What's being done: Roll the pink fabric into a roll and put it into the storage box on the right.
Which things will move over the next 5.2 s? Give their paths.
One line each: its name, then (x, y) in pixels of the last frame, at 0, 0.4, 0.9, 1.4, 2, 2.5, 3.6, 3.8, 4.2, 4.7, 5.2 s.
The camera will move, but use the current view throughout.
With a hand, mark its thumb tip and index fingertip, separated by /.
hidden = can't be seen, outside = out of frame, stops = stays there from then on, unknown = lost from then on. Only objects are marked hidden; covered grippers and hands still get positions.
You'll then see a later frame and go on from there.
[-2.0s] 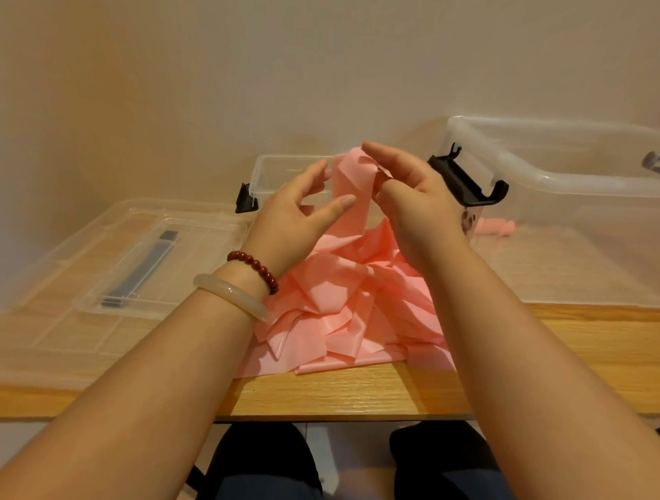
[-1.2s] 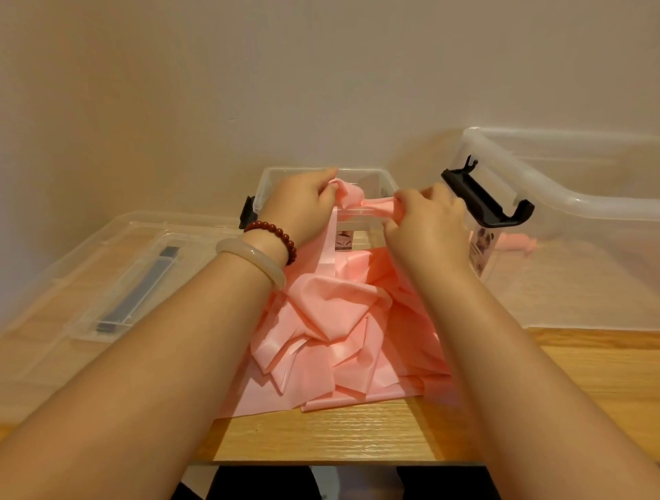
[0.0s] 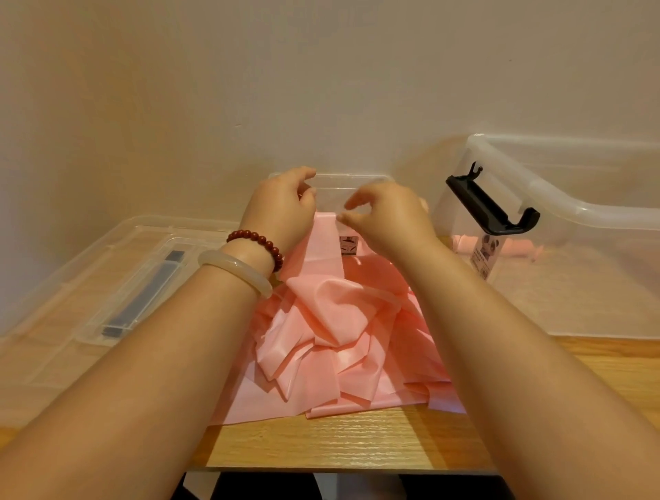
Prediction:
pink fabric strip: (327, 258) (320, 264) (348, 262) (350, 240) (351, 268) (347, 255) (345, 243) (350, 235) (340, 269) (352, 271) (344, 254)
left hand: (308, 187)/(314, 168) (304, 207)/(301, 191) (330, 213)/(319, 192) (308, 174)/(322, 177) (324, 215)/(305, 207) (313, 191)/(314, 187) (303, 171)/(305, 172) (327, 199)/(313, 145) (311, 197)/(283, 161) (333, 253)/(297, 192) (302, 191)/(304, 176)
right hand: (338, 207)/(346, 203) (323, 239)/(332, 239) (383, 213)/(385, 216) (396, 177)/(387, 163) (392, 223)/(412, 216) (377, 201)/(382, 183) (396, 190)/(414, 165) (388, 195)/(418, 183) (406, 212)/(405, 209) (388, 236)/(415, 232) (392, 199)/(407, 186)

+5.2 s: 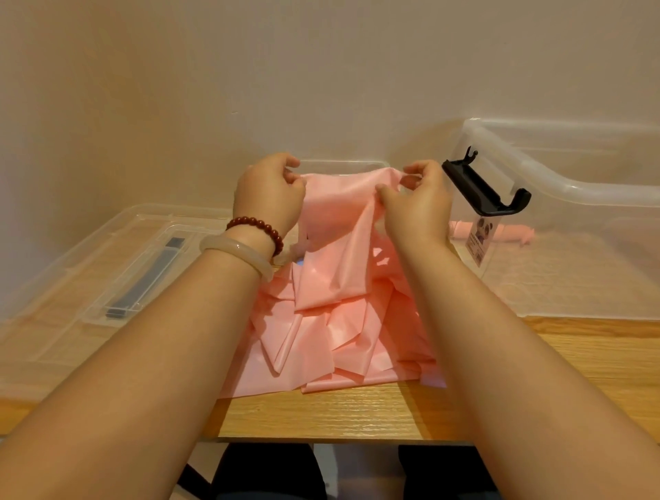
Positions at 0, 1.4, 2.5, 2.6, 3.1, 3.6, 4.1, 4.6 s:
pink fabric strip: (338, 237) (338, 241) (343, 245) (342, 251) (336, 231) (334, 258) (336, 233) (333, 245)
left hand: (296, 175)/(299, 161) (300, 172)/(290, 170) (343, 183)/(333, 182) (314, 191)/(315, 195) (292, 168)/(295, 140) (305, 205)/(289, 211) (305, 199)/(305, 205) (306, 168)/(304, 166)
right hand: (385, 181)/(400, 169) (387, 184)/(377, 172) (375, 209)/(396, 134) (383, 202)/(397, 156) (390, 185)/(386, 142) (376, 202)/(396, 213) (387, 211)/(384, 162) (395, 181)/(388, 171)

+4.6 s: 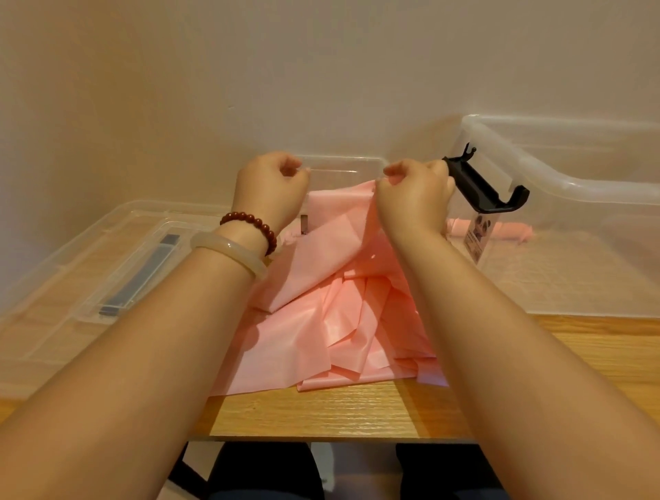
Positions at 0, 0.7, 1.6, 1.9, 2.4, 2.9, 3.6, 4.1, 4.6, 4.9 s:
pink fabric strip: (330, 242) (337, 240) (338, 250) (341, 248) (339, 253) (345, 259) (339, 259) (334, 249) (341, 242) (341, 242)
left hand: (303, 164)/(301, 162) (319, 227)/(317, 237) (305, 184)/(301, 200) (300, 176)/(306, 183) (318, 235)/(299, 224) (305, 207)/(305, 210) (284, 188)/(270, 188) (290, 191)/(297, 201) (306, 227)/(295, 233) (301, 247)/(296, 247)
right hand: (392, 177)/(386, 167) (387, 189)/(417, 181) (398, 174)/(390, 156) (387, 162)/(394, 162) (366, 223)/(364, 232) (375, 214)/(377, 168) (380, 192)/(403, 185) (389, 183)/(395, 186) (378, 213)/(400, 217) (369, 249)/(378, 252)

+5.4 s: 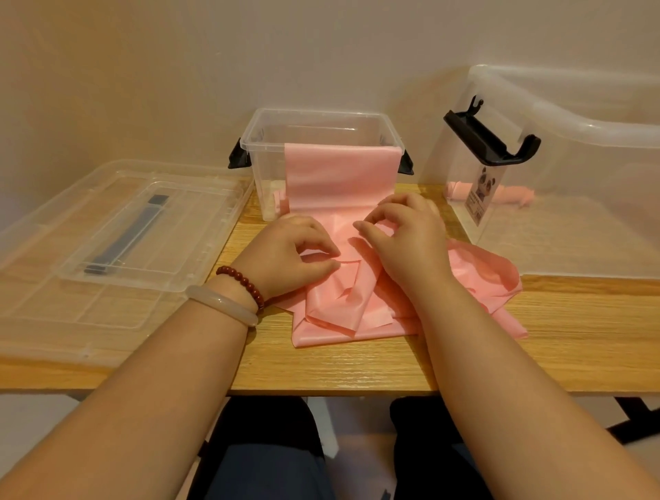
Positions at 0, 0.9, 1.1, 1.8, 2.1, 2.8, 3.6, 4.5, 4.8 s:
left hand: (339, 262)/(340, 253) (311, 236)/(335, 233) (322, 240)/(329, 228) (312, 221)/(326, 207) (301, 224)/(321, 225) (313, 223)/(323, 215) (311, 228)/(317, 231) (319, 230)/(318, 231) (313, 226)/(324, 224)
right hand: (354, 219)/(363, 227) (361, 229)/(361, 230) (355, 237)/(356, 228) (371, 221)/(364, 219) (361, 229)/(360, 228) (370, 222)/(368, 225) (365, 224)/(363, 228) (364, 228)/(363, 228) (369, 221)/(364, 222)

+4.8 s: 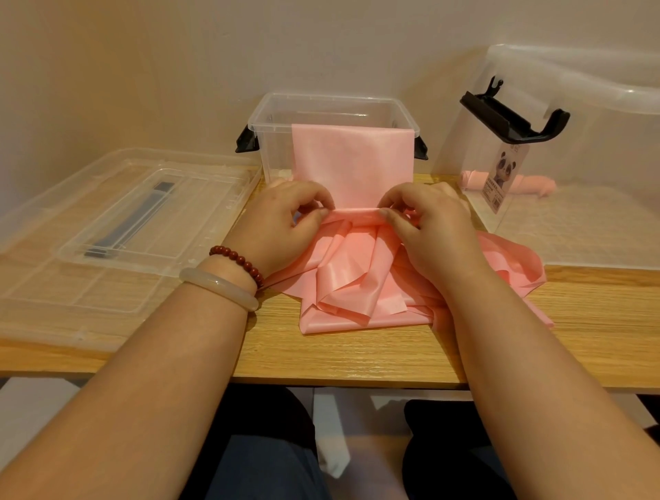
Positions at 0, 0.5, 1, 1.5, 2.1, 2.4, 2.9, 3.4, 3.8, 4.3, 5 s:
left hand: (322, 209)/(334, 207) (332, 214)/(331, 216) (317, 210)/(333, 213) (334, 216)/(332, 216) (315, 206)/(331, 204) (333, 220)/(335, 213) (325, 205)/(336, 201) (335, 218)/(335, 213) (328, 207)/(336, 202) (335, 218)/(338, 211) (337, 219)/(337, 209)
right hand: (381, 204)/(376, 205) (384, 200)/(378, 201) (381, 200)/(383, 200) (367, 206)/(371, 201) (386, 200)/(373, 196) (367, 216)/(372, 209) (385, 199)/(373, 195) (374, 213)/(373, 207) (383, 202)/(375, 195) (372, 217)/(370, 211) (377, 203)/(372, 202)

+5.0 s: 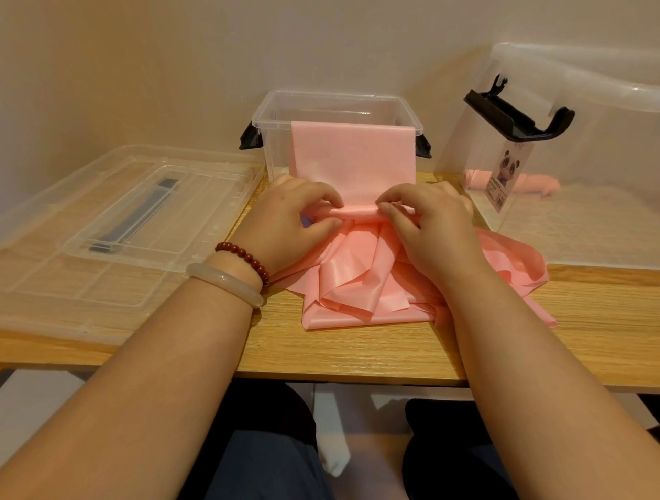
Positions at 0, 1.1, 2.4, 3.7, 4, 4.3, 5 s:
pink fabric strip: (354, 173) (353, 173) (355, 171) (354, 171) (354, 171) (354, 171) (353, 187)
left hand: (341, 216)/(341, 206) (341, 209)/(340, 206) (336, 200)/(342, 191) (339, 205)/(342, 200) (337, 200)/(342, 193) (340, 205)/(341, 196) (344, 219)/(343, 222)
right hand: (381, 200)/(376, 200) (379, 201)/(378, 203) (395, 199)/(380, 196) (381, 201)/(378, 201) (384, 197)/(379, 193) (383, 201)/(378, 200) (354, 228)/(363, 230)

